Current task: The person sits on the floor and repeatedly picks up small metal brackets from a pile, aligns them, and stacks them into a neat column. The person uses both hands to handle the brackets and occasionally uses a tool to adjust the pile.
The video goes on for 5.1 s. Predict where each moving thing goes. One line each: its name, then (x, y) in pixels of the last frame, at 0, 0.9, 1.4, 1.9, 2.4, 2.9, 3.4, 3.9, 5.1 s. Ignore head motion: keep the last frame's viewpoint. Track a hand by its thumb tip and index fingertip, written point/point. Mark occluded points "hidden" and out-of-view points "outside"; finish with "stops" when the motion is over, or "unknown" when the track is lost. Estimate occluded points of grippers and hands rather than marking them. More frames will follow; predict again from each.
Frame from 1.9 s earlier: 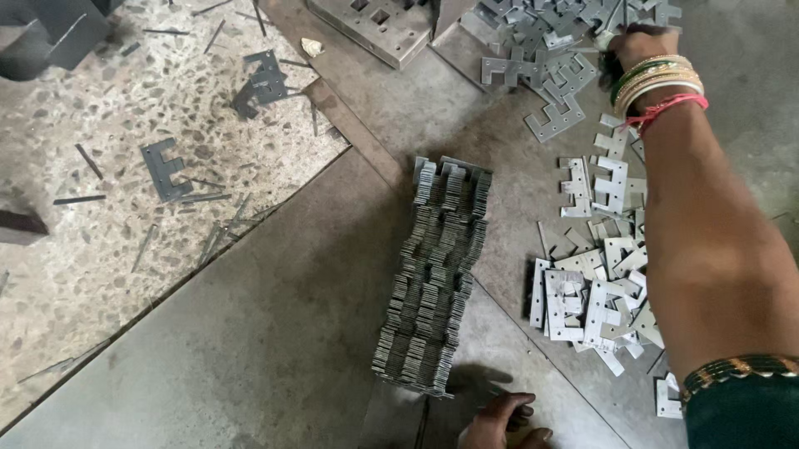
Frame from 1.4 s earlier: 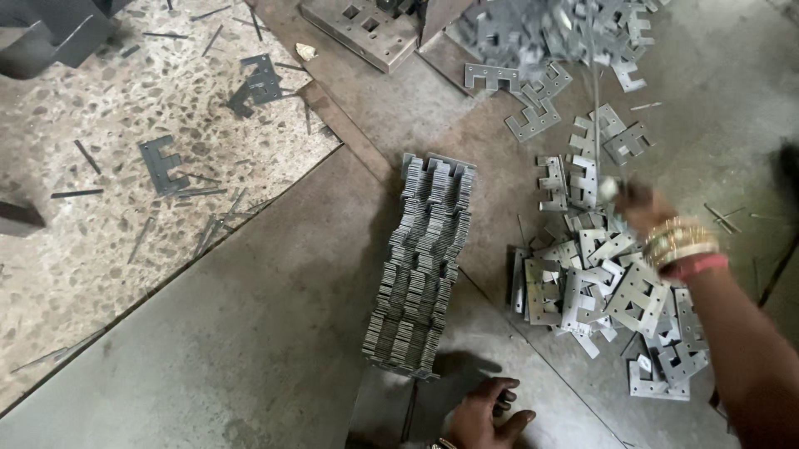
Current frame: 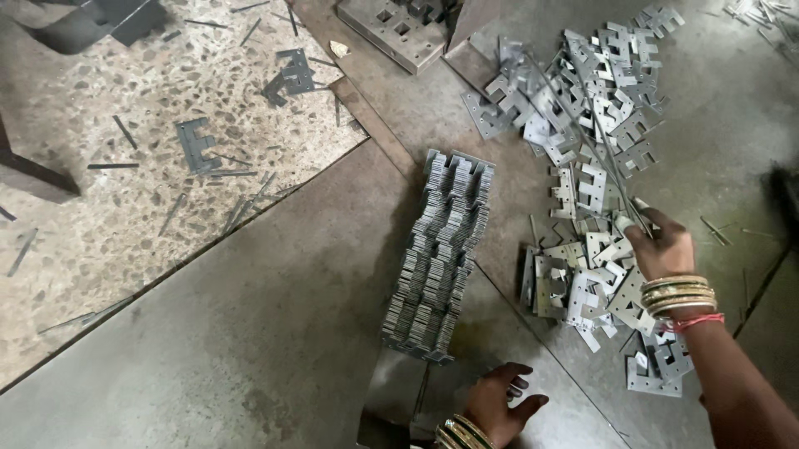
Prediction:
long metal tongs: (597, 143) (613, 244) (613, 289) (652, 211) (635, 130) (654, 214) (588, 67) (650, 271) (641, 313)
loose pile of E-shaped metal brackets: (587, 137) (590, 194) (596, 203) (594, 207) (596, 218) (601, 239) (582, 233) (606, 243) (609, 247)
left hand: (545, 402)/(528, 372) (535, 399)/(522, 371) (531, 403)/(518, 375) (531, 407)/(518, 377) (530, 406)/(517, 377) (535, 408)/(523, 378) (541, 405)/(525, 377) (537, 406)/(526, 377) (529, 404)/(516, 374)
right hand: (628, 224)/(637, 205) (677, 356)/(680, 336) (676, 390)/(672, 364) (676, 292)/(699, 263) (660, 201)/(667, 189) (672, 303)/(686, 287) (576, 97)/(588, 102) (703, 367)/(709, 351) (698, 393)/(698, 380)

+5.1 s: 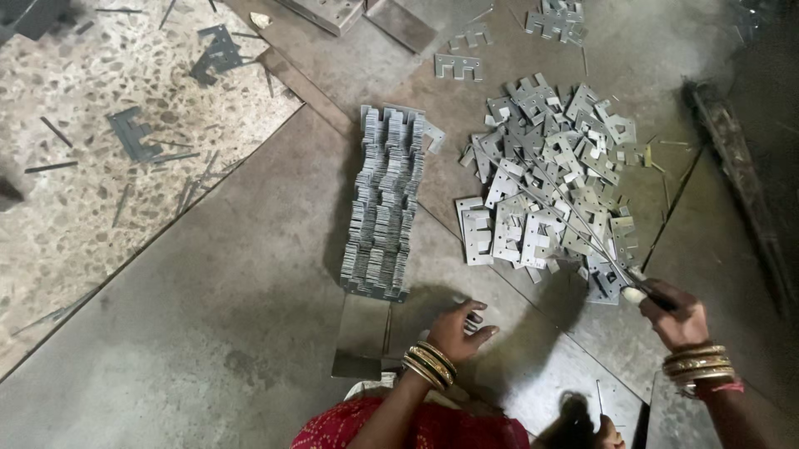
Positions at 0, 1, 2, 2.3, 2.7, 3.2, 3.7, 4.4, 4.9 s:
long metal tongs: (587, 237) (537, 129) (637, 340) (643, 335) (623, 372) (698, 364) stops
loose pile of E-shaped metal brackets: (549, 181) (541, 172) (554, 204) (555, 204) (551, 239) (540, 254) stops
small stack of E-shaped metal brackets: hidden hidden (461, 265) (458, 267) (466, 304) (451, 314) (456, 328) (457, 352) (461, 351)
left hand: (495, 332)/(482, 309) (494, 334)/(482, 309) (477, 299)/(440, 269) (472, 300)/(457, 272) (470, 323)/(462, 290) (440, 338)/(431, 317) (472, 357)/(469, 344) (447, 324)/(448, 317) (440, 316)/(463, 322)
right hand: (640, 296)/(640, 287) (570, 198)/(571, 179) (662, 391)/(671, 374) (628, 371)/(652, 355) (606, 436)/(624, 409) (672, 398)/(690, 373) (571, 349)/(573, 329) (511, 362)/(510, 322) (507, 359)/(518, 328)

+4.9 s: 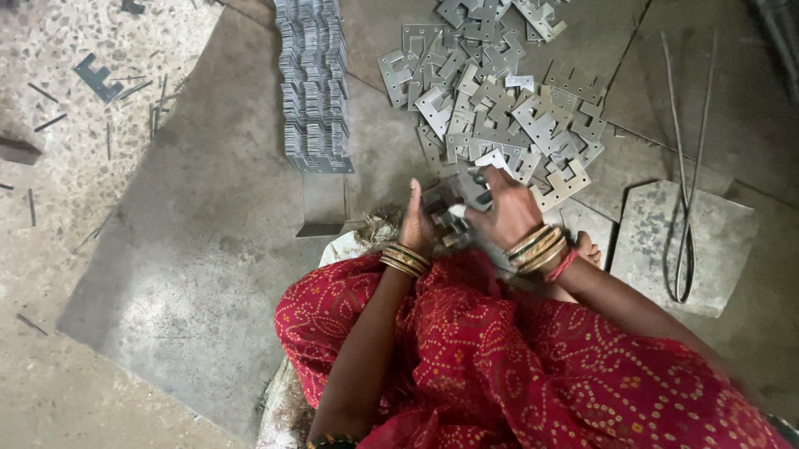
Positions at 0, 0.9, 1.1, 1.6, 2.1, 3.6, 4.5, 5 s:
small stack of E-shaped metal brackets: (443, 212) (438, 207) (440, 209) (441, 207) (436, 206) stops
right hand: (480, 206)/(487, 174) (504, 185)/(504, 167) (504, 194)/(504, 162) (519, 158)/(523, 136) (530, 149)/(540, 126) (485, 139)/(491, 114) (477, 156)/(497, 121) (537, 147)/(556, 136)

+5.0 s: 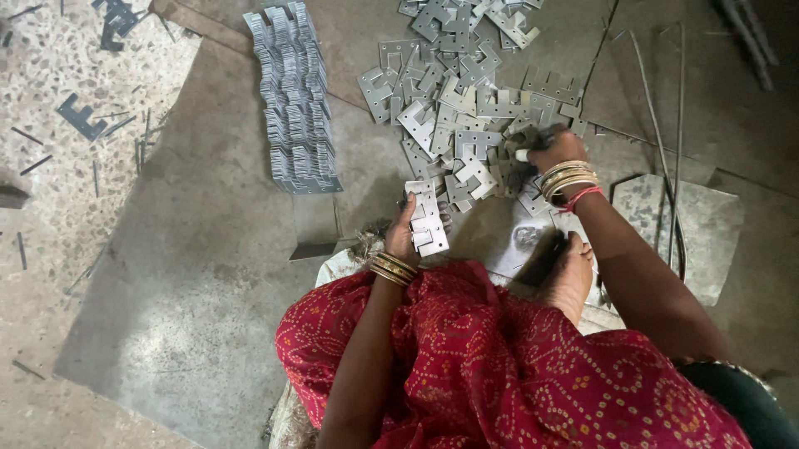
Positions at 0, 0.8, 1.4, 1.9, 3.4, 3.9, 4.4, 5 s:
left hand: (410, 197)/(432, 197) (394, 195)/(426, 193) (406, 190)/(430, 192) (393, 188)/(426, 186) stops
right hand: (525, 154)/(542, 141) (488, 183)/(492, 158) (493, 184)/(491, 168) (503, 206)/(477, 186) (537, 167)/(524, 140) (489, 189)/(478, 169) (473, 168)/(468, 146) (487, 188)/(484, 168)

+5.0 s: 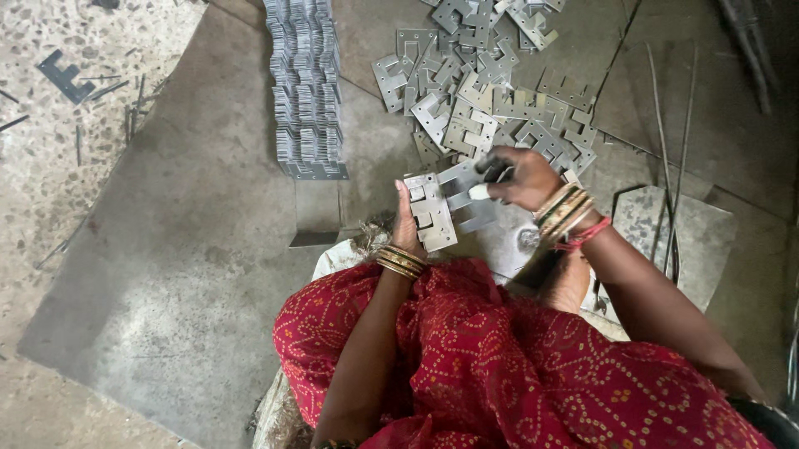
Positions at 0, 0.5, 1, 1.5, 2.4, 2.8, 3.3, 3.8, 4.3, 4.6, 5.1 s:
small stack of E-shaped metal brackets: (431, 212) (438, 213) (453, 221) (443, 218) (436, 219) (438, 225) (434, 224) (439, 216) (439, 219) (429, 221) (428, 214)
E-shaped metal bracket: (566, 89) (566, 89) (566, 89) (566, 89) (566, 89) (555, 95) (532, 133) hidden hidden hidden hidden
left hand: (392, 182)/(436, 182) (399, 183)/(451, 190) (428, 185)/(465, 196) (427, 194)/(446, 198) (425, 193)/(438, 192) (425, 217)/(436, 216) (426, 206)/(441, 208) (431, 199)/(443, 198) (417, 196)/(433, 192) (409, 198)/(431, 199) (408, 200)/(426, 195)
right hand: (493, 190)/(490, 170) (558, 195)/(583, 181) (542, 153)/(544, 132) (520, 155)/(519, 140) (519, 192)/(522, 174) (559, 121)/(571, 84) (546, 163)/(555, 148) (508, 149)/(519, 109) (490, 168)/(480, 147) (475, 117)/(482, 83) (501, 91)/(502, 89)

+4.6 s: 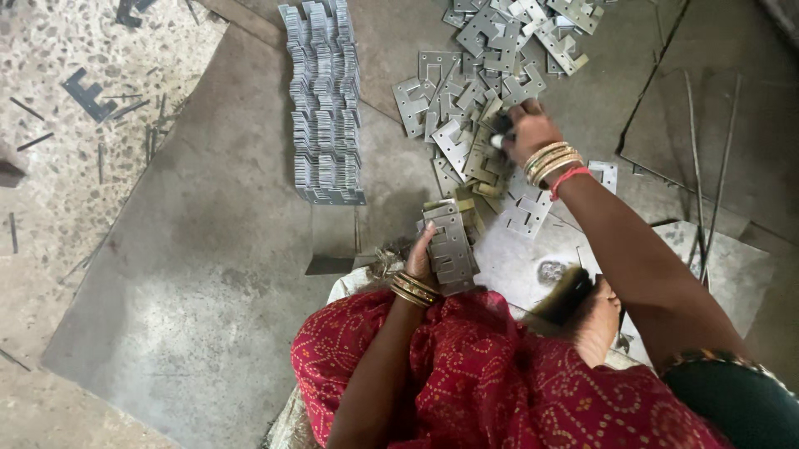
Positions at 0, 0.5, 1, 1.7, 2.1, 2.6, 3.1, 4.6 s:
small stack of E-shaped metal brackets: (449, 246) (447, 237) (435, 228) (438, 225) (426, 223) (389, 227) (414, 226) (467, 225)
left hand: (430, 222)/(452, 223) (428, 223)/(446, 217) (411, 209)/(434, 207) (388, 201)/(440, 192) (374, 207)/(421, 191) (310, 224)/(373, 191) (364, 204)/(416, 193) (402, 195)/(430, 173)
right hand: (500, 142)/(509, 108) (529, 117)/(529, 114) (489, 190)/(480, 178) (524, 188)/(521, 184) outside (457, 243)/(447, 207) (492, 207)/(489, 196) (468, 243)/(489, 195)

